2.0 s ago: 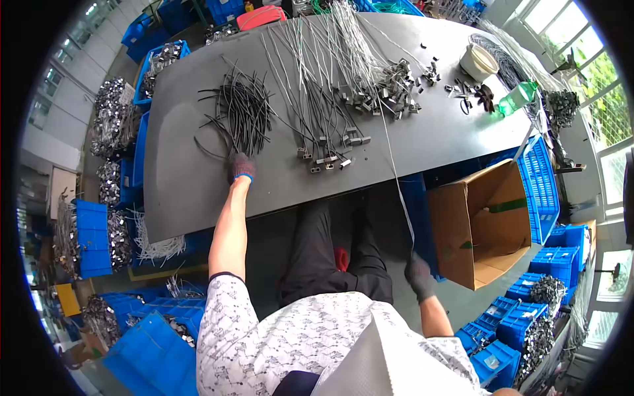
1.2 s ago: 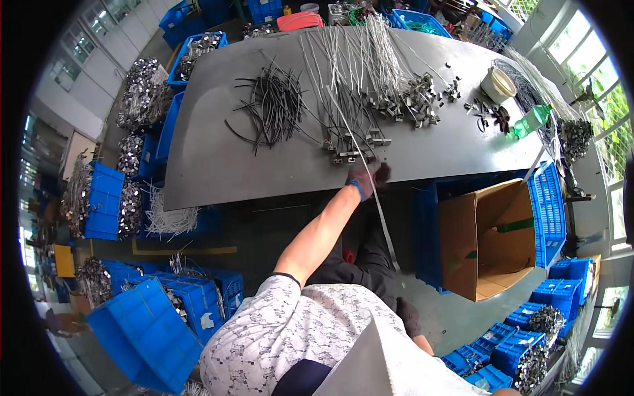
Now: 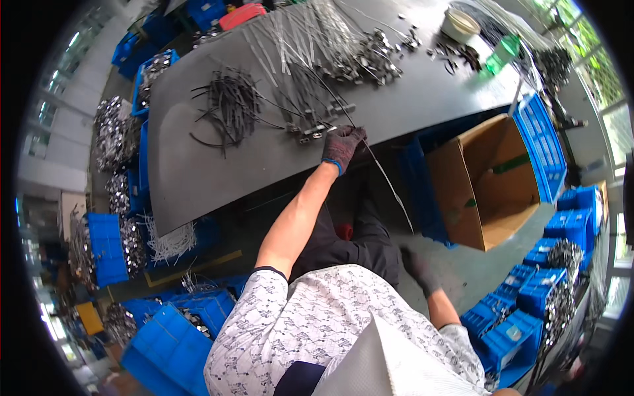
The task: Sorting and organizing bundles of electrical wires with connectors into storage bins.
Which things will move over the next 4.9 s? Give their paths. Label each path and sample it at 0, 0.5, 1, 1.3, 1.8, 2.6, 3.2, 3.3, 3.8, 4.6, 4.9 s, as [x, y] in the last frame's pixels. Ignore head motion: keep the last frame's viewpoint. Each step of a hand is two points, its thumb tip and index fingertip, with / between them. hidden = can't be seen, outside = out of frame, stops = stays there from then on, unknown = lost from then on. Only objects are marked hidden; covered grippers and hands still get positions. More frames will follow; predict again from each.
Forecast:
white wire with metal connector: [373, 158] [265, 81] [274, 86] hidden hidden hidden hidden hidden hidden hidden hidden
white wire with metal connector: hidden hidden hidden [341, 50] [383, 147] [385, 194] [368, 189] [362, 176] [323, 83] [267, 89] [267, 89]
white wire with metal connector: hidden hidden hidden hidden hidden hidden hidden hidden hidden [345, 50] [366, 70]
thin black sleeve tube: [335, 97] [317, 113] [287, 105] hidden hidden hidden hidden hidden hidden hidden hidden
thin black sleeve tube: hidden hidden hidden hidden [259, 134] [301, 69] [301, 88] [315, 100] [351, 129] [272, 125] [272, 125]
left hand: [361, 132]/[364, 139] [354, 156]/[355, 159] [300, 113]/[296, 120] [271, 132]/[265, 136] [268, 148]/[271, 149] [348, 100]/[351, 103] [315, 99]/[315, 103] [331, 115]/[330, 118] [364, 161]/[362, 163] [244, 138]/[237, 148] [247, 141]/[236, 144]
right hand: [403, 251]/[401, 247] [365, 152]/[350, 155] [365, 97]/[376, 84] [373, 91]/[378, 91] [420, 232]/[419, 229] [428, 303]/[426, 298] [430, 298]/[429, 293] [428, 291]/[426, 287] [369, 151]/[362, 153] [361, 95]/[366, 89] [380, 125]/[383, 119]

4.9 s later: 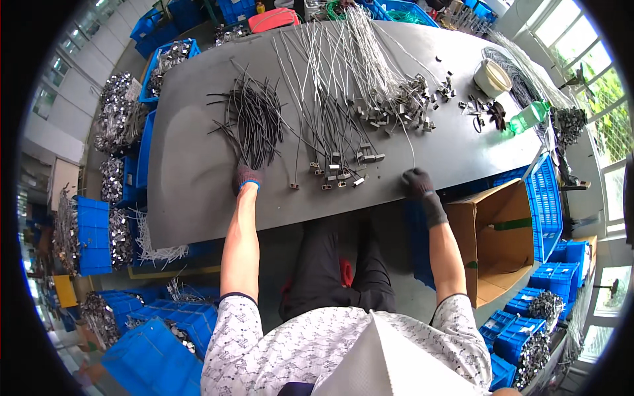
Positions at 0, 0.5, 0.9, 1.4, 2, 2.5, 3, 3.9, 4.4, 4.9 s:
white wire with metal connector: [398, 117] [397, 208] [409, 221] [388, 234] [379, 216] [331, 123] hidden hidden hidden hidden
white wire with metal connector: hidden hidden hidden hidden hidden hidden [377, 92] [407, 217] [393, 233] [378, 220]
thin black sleeve tube: hidden [209, 151] [275, 170] [344, 133] [368, 182] [349, 167] hidden hidden hidden hidden
thin black sleeve tube: hidden hidden hidden hidden hidden hidden hidden [286, 164] [349, 127] [360, 150]
left hand: [260, 167]/[248, 168] [239, 172]/[237, 174] [312, 188]/[311, 189] [371, 157]/[373, 160] [382, 210]/[380, 210] [361, 202]/[357, 201] [242, 176]/[234, 176] [316, 198]/[317, 193] [385, 151]/[384, 154] [374, 187]/[370, 188]
right hand: [401, 177]/[404, 170] [412, 315]/[414, 313] [415, 335]/[414, 334] [419, 330]/[419, 327] [404, 282]/[405, 280] [365, 201]/[366, 188] [389, 140]/[399, 130] [411, 335]/[409, 332] [412, 328]/[411, 325] [415, 332]/[414, 328]

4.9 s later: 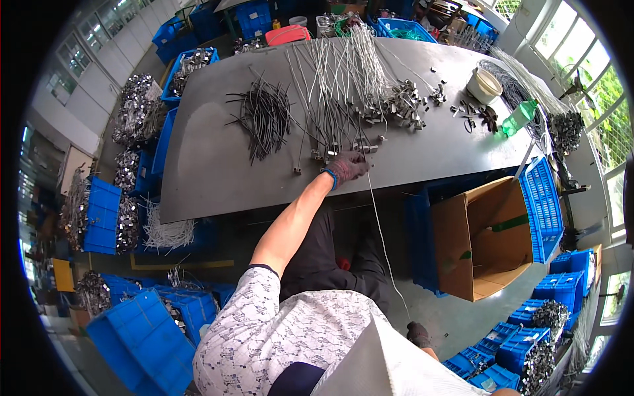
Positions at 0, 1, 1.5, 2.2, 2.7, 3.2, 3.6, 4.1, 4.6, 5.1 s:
bundle of sleeved wires with connectors: [330, 109] [329, 111] [328, 116] [346, 139] [354, 159] [372, 173] [368, 144] [277, 44] [246, 60] [268, 66]
white tie strip: hidden hidden hidden hidden hidden hidden hidden hidden [455, 112] [436, 131]
left hand: [369, 167]/[366, 169] [318, 147]/[314, 150] [323, 147]/[317, 149] [362, 183]/[357, 181] [344, 191]/[342, 193] [369, 171]/[373, 170] [375, 97]/[391, 101] [319, 24]/[316, 20] [274, 20]/[270, 10] [279, 24]/[295, 21]
right hand: [411, 329]/[410, 325] [361, 137]/[368, 136] [342, 122]/[354, 123] [353, 164]/[359, 166] [360, 180]/[364, 178] [386, 217]/[388, 212] [392, 227]/[399, 219] [408, 133]/[413, 127] [452, 116]/[456, 119] [436, 139]/[432, 144]

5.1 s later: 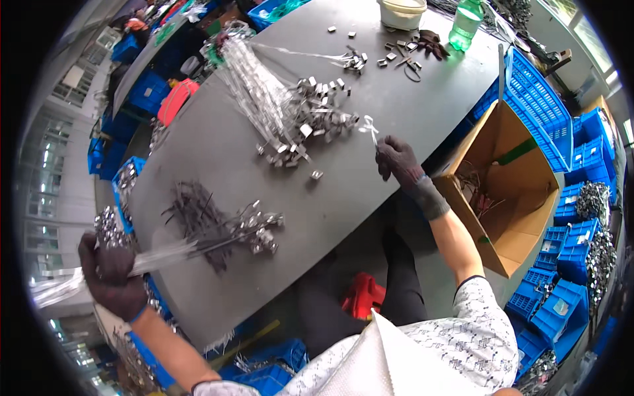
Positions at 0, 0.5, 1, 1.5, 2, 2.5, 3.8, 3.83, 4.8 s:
bundle of sleeved wires with connectors: [134, 263] [146, 309] [150, 315] [137, 316] [119, 274] [114, 273] [134, 256] [136, 254] [135, 264]
white tie strip: [371, 130] [207, 314] [183, 299] [208, 233] [164, 208] [130, 271] [166, 300] [167, 298] [141, 254]
left hand: [93, 254]/[95, 235] [173, 310]/[181, 281] [185, 319]/[192, 307] [158, 316]/[170, 317] [112, 262]/[112, 242] [121, 262]/[125, 254] [158, 270]/[162, 257] [163, 269]/[165, 256] [126, 260]/[137, 254]
right hand: [376, 142]/[375, 151] [261, 332]/[267, 348] [215, 303]/[216, 301] [265, 161]/[274, 155] [224, 173]/[243, 158] [142, 283]/[151, 269] [168, 339]/[167, 319] [169, 339]/[167, 322] [158, 248]/[150, 238]

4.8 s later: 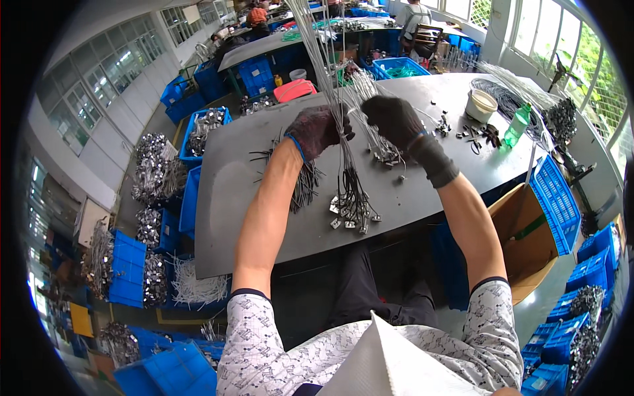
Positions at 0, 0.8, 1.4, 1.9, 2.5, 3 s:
bundle of sleeved wires with connectors: [337, 114] [332, 121] [335, 119] [342, 117] [338, 123] [342, 126]
white tie strip: [351, 112] [336, 134] [341, 127] [343, 128] [342, 124] [344, 137]
left hand: [338, 106]/[345, 111] [338, 112]/[339, 112] [335, 125]/[337, 118] [307, 108]/[316, 117] [334, 114]/[341, 116] [344, 130]/[344, 127]
right hand: [371, 114]/[365, 109] [345, 115]/[344, 120] [346, 131]/[339, 128] [365, 133]/[367, 128] [354, 128]/[352, 132] [355, 145]/[344, 138]

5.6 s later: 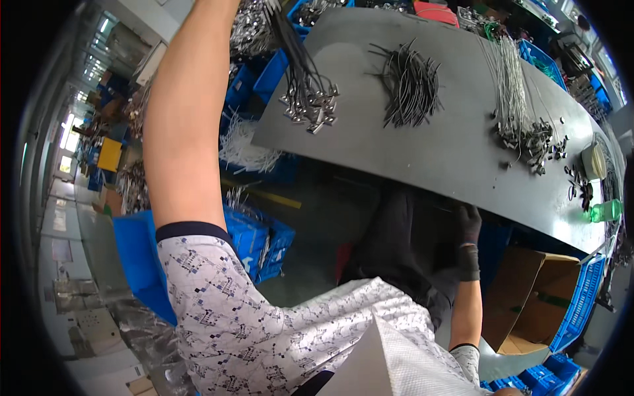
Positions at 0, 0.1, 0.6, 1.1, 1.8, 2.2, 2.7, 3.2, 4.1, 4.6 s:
bundle of sleeved wires with connectors: [277, 25] [282, 8] [306, 3] [322, 25] [322, 25] [322, 25] [322, 25] [322, 25] [322, 25] hidden
blue plastic crate: hidden hidden hidden hidden hidden hidden hidden [421, 220] [411, 239] [413, 241]
left hand: outside outside outside [397, 125]/[396, 131] [420, 174]/[426, 177] [409, 185]/[417, 187] [418, 186]/[425, 186] [421, 233]/[423, 234] [417, 255]/[415, 256] [418, 256]/[416, 257]
right hand: [462, 209]/[462, 204] [445, 187]/[447, 181] [438, 177]/[443, 168] [439, 172]/[442, 167] [481, 195]/[486, 193] [481, 196]/[488, 191] [486, 195]/[490, 191] [484, 193]/[487, 192] [413, 183]/[419, 176] [415, 192]/[416, 183]

